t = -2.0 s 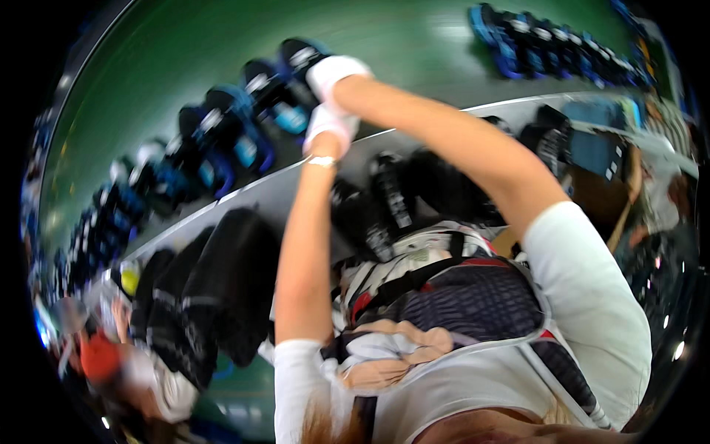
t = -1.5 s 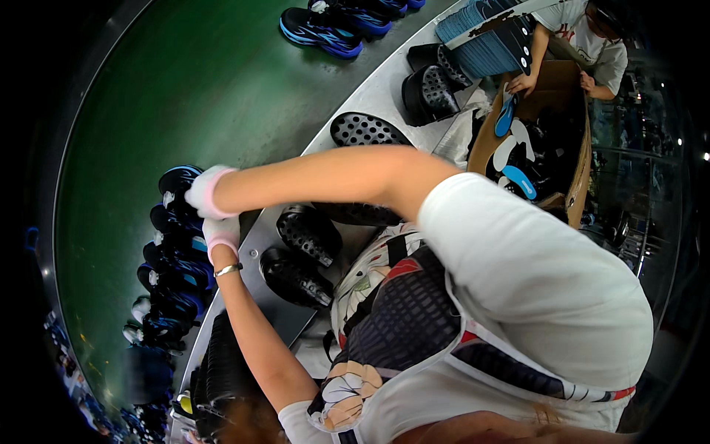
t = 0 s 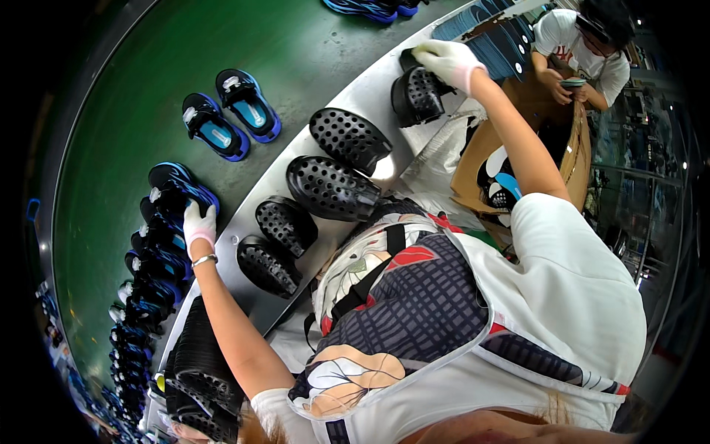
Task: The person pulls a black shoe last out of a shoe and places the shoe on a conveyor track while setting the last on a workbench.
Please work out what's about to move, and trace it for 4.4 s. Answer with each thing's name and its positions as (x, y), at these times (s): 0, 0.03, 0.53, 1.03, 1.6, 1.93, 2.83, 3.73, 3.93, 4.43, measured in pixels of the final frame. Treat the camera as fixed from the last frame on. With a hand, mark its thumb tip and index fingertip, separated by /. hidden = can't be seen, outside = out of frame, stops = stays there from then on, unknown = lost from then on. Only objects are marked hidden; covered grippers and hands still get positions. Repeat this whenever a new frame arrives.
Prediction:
black and blue sneaker: (183, 189) (184, 188) (175, 202) stops
black and blue sneaker: (214, 125) (214, 125) (214, 125) (214, 125) (214, 125) (214, 125) (206, 134) (195, 171) (196, 169) (186, 179)
black perforated shoe last: (422, 94) (422, 94) (420, 94) (341, 135) (226, 198) (231, 142) hidden hidden hidden hidden
left hand: (211, 206)/(194, 201) (211, 206)/(194, 200) (219, 214)/(205, 205) (241, 175)/(249, 156) (184, 186)/(205, 179) (241, 169)/(226, 151) (254, 151)/(245, 151) (224, 180)/(208, 172) (218, 181)/(201, 170) (238, 181)/(225, 169)
right hand: (421, 55)/(419, 54) (429, 64)/(427, 62) (434, 116)/(432, 92) (383, 155)/(365, 113) (239, 215)/(253, 183) (235, 144)/(255, 125) (227, 141)/(227, 136) (417, 65)/(416, 63) (464, 89)/(459, 82) (462, 88)/(455, 81)

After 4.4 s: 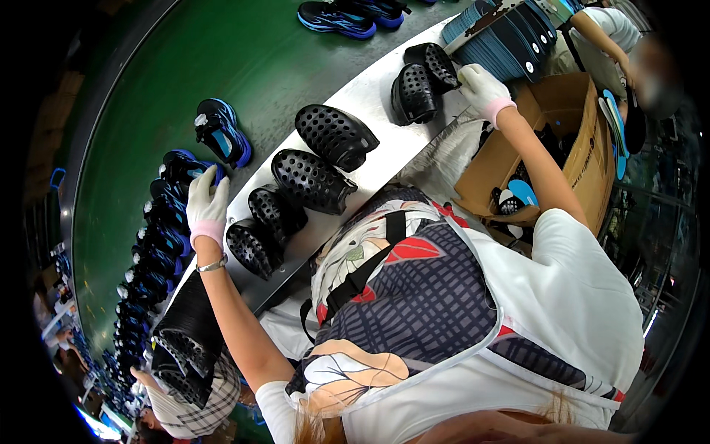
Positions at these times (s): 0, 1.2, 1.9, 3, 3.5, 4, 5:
black and blue sneaker: (223, 132) (223, 132) (221, 126) (220, 131) (224, 138) (217, 139) (200, 158)
black and blue sneaker: (335, 19) (335, 19) (335, 19) (335, 19) (336, 34) (239, 110) (219, 124)
black and blue sneaker: (375, 10) (375, 10) (375, 10) (375, 10) (356, 16) (262, 92) (249, 104)
black perforated shoe last: (417, 92) (193, 195) (240, 140) hidden hidden hidden hidden
left hand: (224, 180)/(214, 168) (193, 191)/(199, 179) (247, 154)/(243, 148) (255, 148)/(250, 145) (251, 155)/(243, 152) (247, 152)/(239, 149) (239, 172)/(228, 159)
right hand: (464, 86)/(458, 78) (222, 207)/(236, 180) (237, 142)/(258, 135) (225, 125)/(235, 122) (355, 27)/(366, 20) (259, 100)/(268, 92) (446, 110)/(447, 85)

